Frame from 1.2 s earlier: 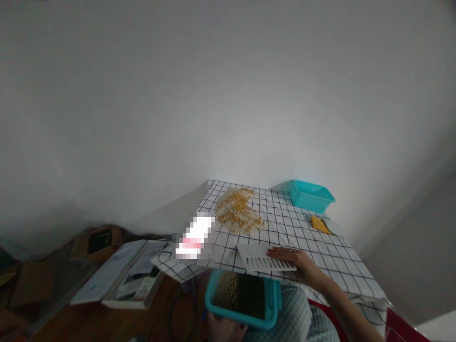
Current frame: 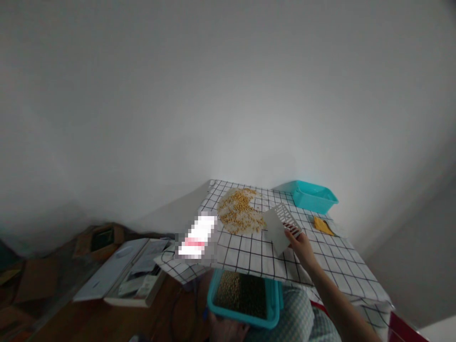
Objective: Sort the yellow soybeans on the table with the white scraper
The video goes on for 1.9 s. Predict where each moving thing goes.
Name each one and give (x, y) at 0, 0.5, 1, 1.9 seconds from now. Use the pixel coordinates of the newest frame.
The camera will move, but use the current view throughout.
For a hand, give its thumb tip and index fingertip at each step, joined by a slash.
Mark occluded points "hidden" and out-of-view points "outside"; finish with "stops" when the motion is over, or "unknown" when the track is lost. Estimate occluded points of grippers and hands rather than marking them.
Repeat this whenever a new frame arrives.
white slotted scraper: (281, 227) (272, 227) (282, 233) (281, 267)
right hand: (286, 230)/(283, 227) (279, 231)/(275, 225) (295, 240)/(292, 244) (298, 278)/(289, 267)

